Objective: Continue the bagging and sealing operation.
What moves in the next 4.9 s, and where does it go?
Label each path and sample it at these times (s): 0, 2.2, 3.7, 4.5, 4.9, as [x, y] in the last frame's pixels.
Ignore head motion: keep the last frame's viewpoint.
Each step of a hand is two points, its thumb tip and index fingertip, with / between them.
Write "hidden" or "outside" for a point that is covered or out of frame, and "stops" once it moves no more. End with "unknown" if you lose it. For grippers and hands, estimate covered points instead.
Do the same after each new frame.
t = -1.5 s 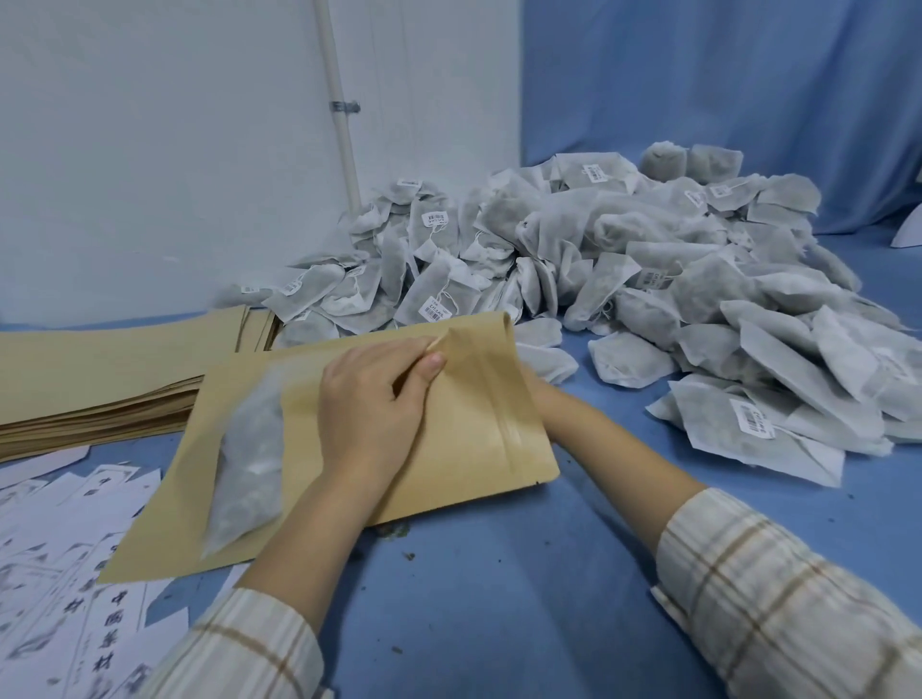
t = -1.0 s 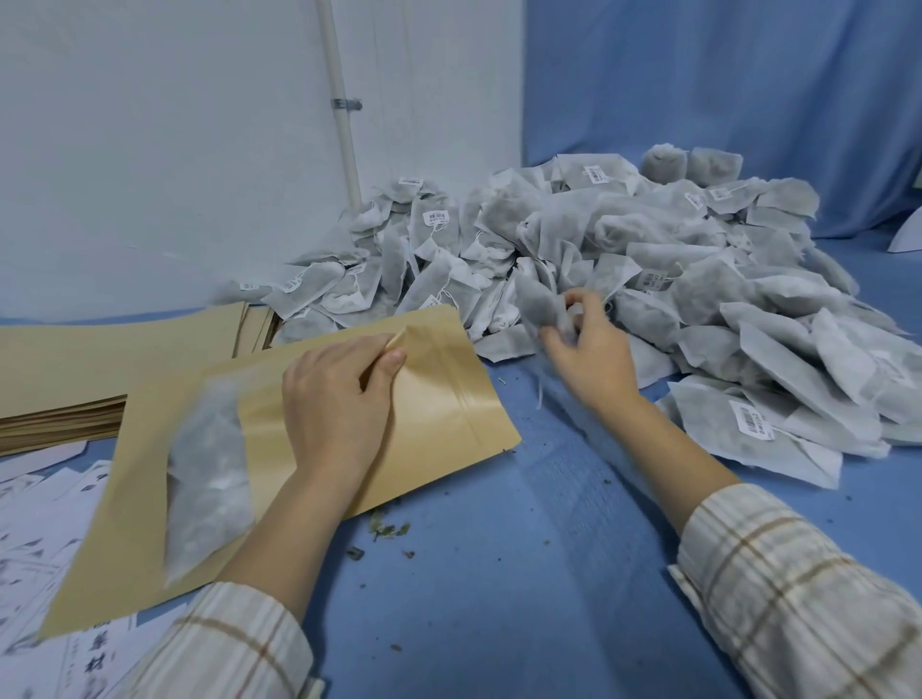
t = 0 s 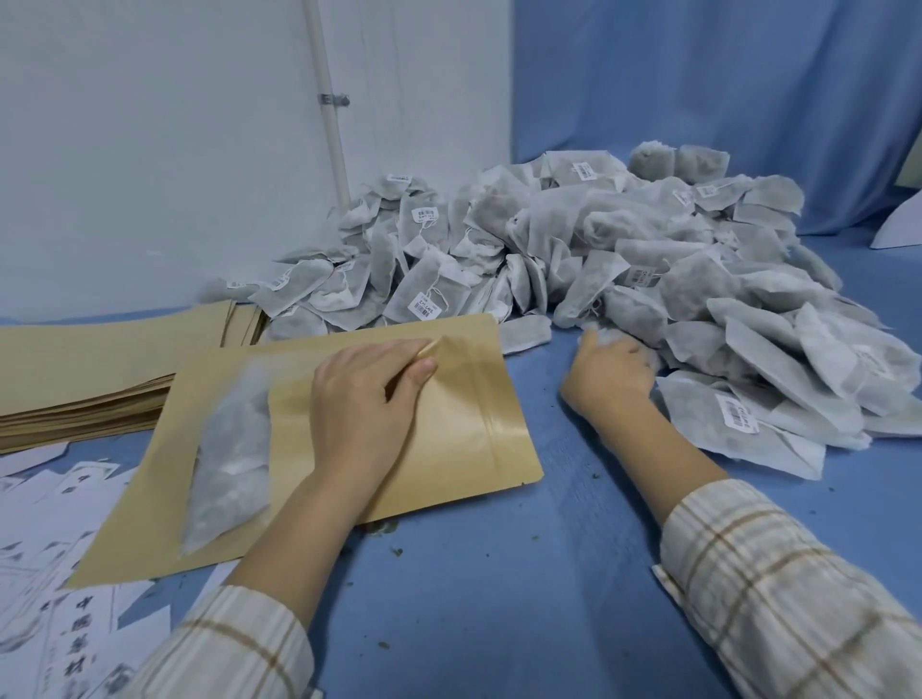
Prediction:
kraft paper pouch with window: [324, 440] outside outside outside outside
white printed label card: hidden hidden [94, 523] [124, 499] outside
left hand: [423, 358]/[427, 342] outside outside outside outside
right hand: [584, 372]/[601, 338] outside [45, 482]/[60, 523] [104, 501]/[126, 496] outside

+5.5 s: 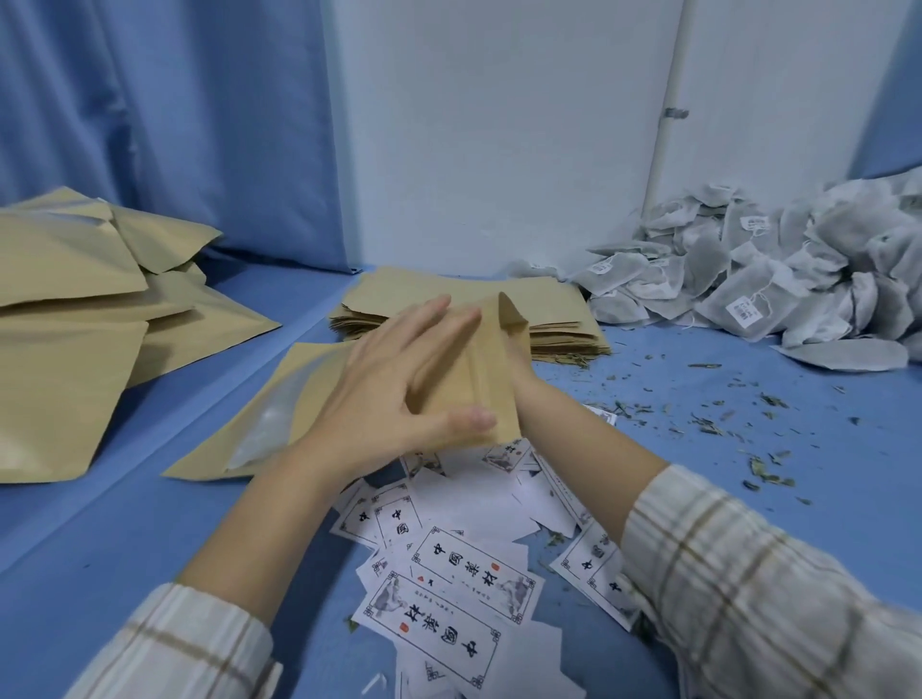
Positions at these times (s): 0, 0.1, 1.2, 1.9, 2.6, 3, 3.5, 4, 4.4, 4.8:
kraft paper pouch with window: [360, 396] [381, 380] [692, 18] [807, 126] [769, 154] [732, 184] [691, 98] [539, 265] [507, 226] [231, 85]
left hand: [492, 421]/[484, 305] [504, 471]/[489, 305] outside outside/[575, 76] outside/[557, 56] [560, 2]/[551, 87] outside/[675, 5] [692, 240]/[710, 256] [497, 329]/[485, 296] [274, 212]/[312, 195]
right hand: [475, 324]/[460, 338] [475, 326]/[460, 346] outside outside outside/[828, 13] outside/[857, 24] outside/[689, 78] [648, 243]/[663, 230] [627, 253]/[613, 226] [335, 176]/[330, 146]

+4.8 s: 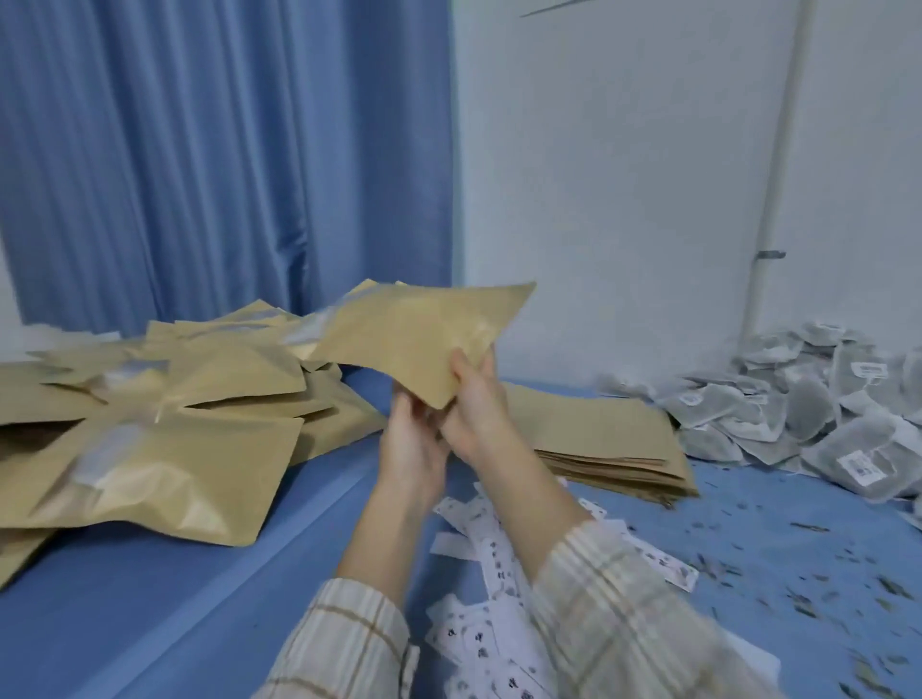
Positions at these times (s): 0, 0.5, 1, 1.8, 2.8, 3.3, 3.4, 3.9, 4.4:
kraft paper pouch with window: [403, 331] [466, 460] stops
kraft paper pouch with window: [576, 425] [576, 425] [496, 377] [571, 418] [706, 561] [701, 580] [683, 582] [682, 578] [658, 605]
left hand: [410, 379]/[436, 364] [425, 437]/[437, 430] [469, 433]/[481, 442] [622, 480]/[601, 410] [695, 489]/[689, 505] [687, 502]/[677, 529] [702, 508]/[703, 542] [703, 542]/[709, 557] [707, 513]/[699, 555]
right hand: [454, 353]/[452, 329] [400, 413]/[394, 416] [488, 463]/[483, 437] [625, 404]/[621, 440] [706, 530]/[692, 529] [717, 524]/[702, 528] [729, 524]/[720, 529] [737, 546]/[729, 550] [720, 555]/[728, 595]

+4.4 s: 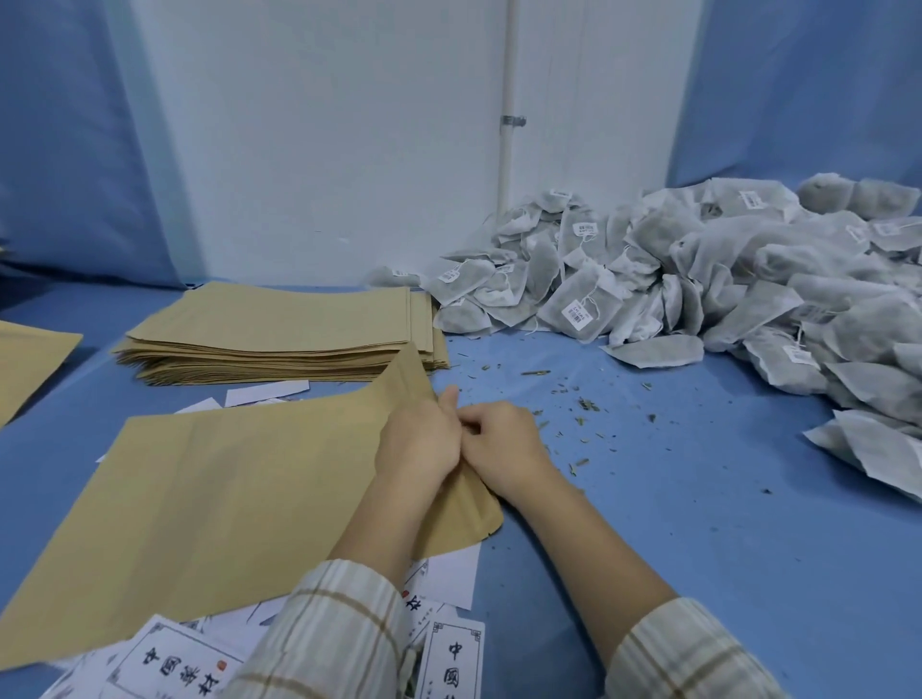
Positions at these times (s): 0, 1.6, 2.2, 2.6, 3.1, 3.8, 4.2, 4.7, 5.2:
kraft paper pouch with window: [252, 504] [346, 411] [367, 405] [521, 430] [580, 444] [576, 438] [568, 444] [553, 449] [589, 443]
white herbal sachet: [879, 450] [879, 450] [879, 450] [879, 450] [857, 436] [792, 381] hidden hidden hidden
white herbal sachet: hidden hidden outside outside outside outside outside [790, 391] hidden
left hand: [443, 380]/[444, 424] [506, 343]/[478, 367] [501, 351]/[499, 322] [682, 377]/[673, 343] [739, 403]/[724, 373] [728, 384]/[711, 354] [727, 400]/[714, 367] [704, 392]/[686, 364] [741, 390]/[723, 361]

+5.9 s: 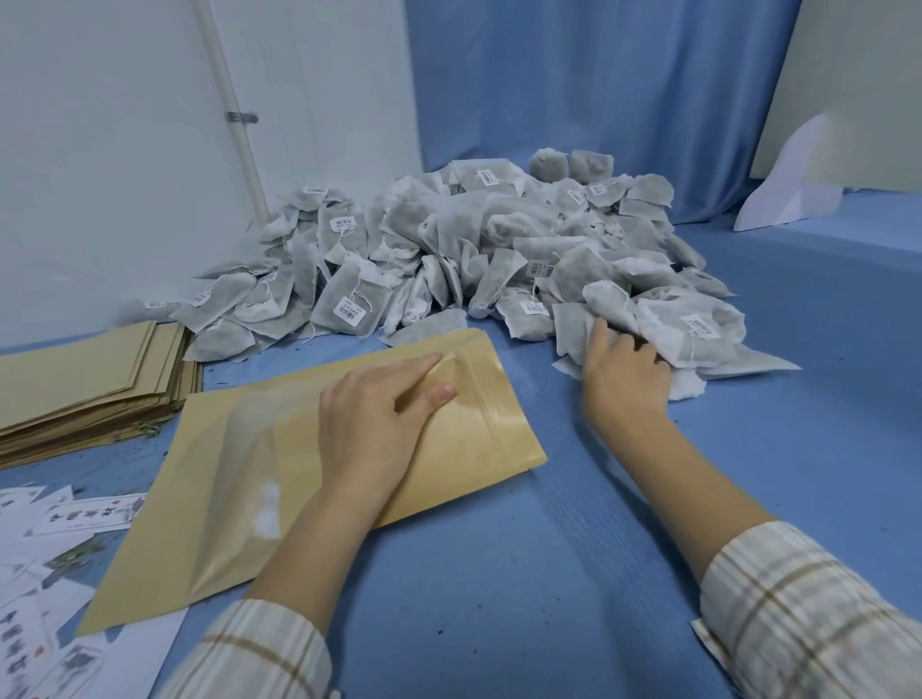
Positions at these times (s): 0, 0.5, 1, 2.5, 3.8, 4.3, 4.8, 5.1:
kraft paper pouch with window: [317, 461] [271, 472] [324, 438] [363, 439] [405, 424] outside outside outside
white herbal sachet: [634, 343] [595, 305] hidden hidden hidden hidden hidden hidden
left hand: [451, 378]/[440, 349] [407, 362]/[393, 338] [446, 369]/[439, 341] [482, 388]/[480, 357] [524, 367]/[527, 338] [108, 370]/[140, 332] outside outside
right hand: [607, 373]/[605, 333] [636, 310]/[656, 290] [461, 393]/[449, 397] [507, 365]/[496, 391] [492, 410]/[468, 407] unknown

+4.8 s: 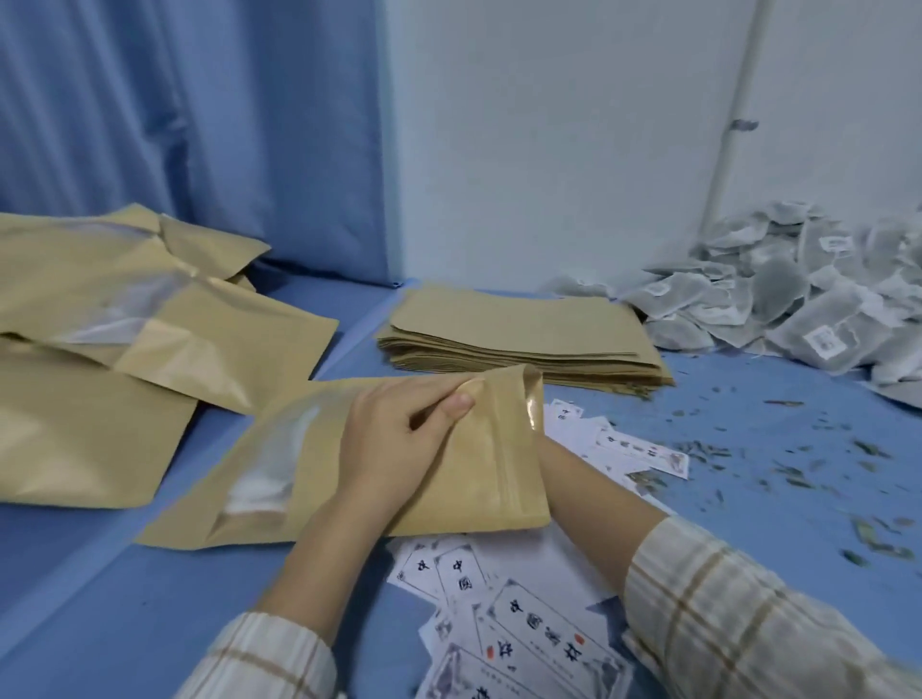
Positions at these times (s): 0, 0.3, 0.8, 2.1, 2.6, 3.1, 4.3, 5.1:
kraft paper pouch with window: [367, 458] [343, 455] [350, 462] [361, 465] [428, 460] [481, 432] [701, 126] [825, 313]
white printed label card: hidden hidden [576, 466] [588, 386] hidden hidden hidden hidden
left hand: [468, 391]/[479, 372] [452, 394]/[461, 376] [463, 406]/[468, 392] [466, 406]/[472, 390] [528, 407]/[532, 377] [605, 521]/[580, 352] outside [730, 25]/[738, 40]
right hand: [463, 417]/[453, 434] [527, 397]/[522, 388] [554, 494]/[560, 449] [595, 392]/[600, 395] [541, 417]/[522, 404] unknown

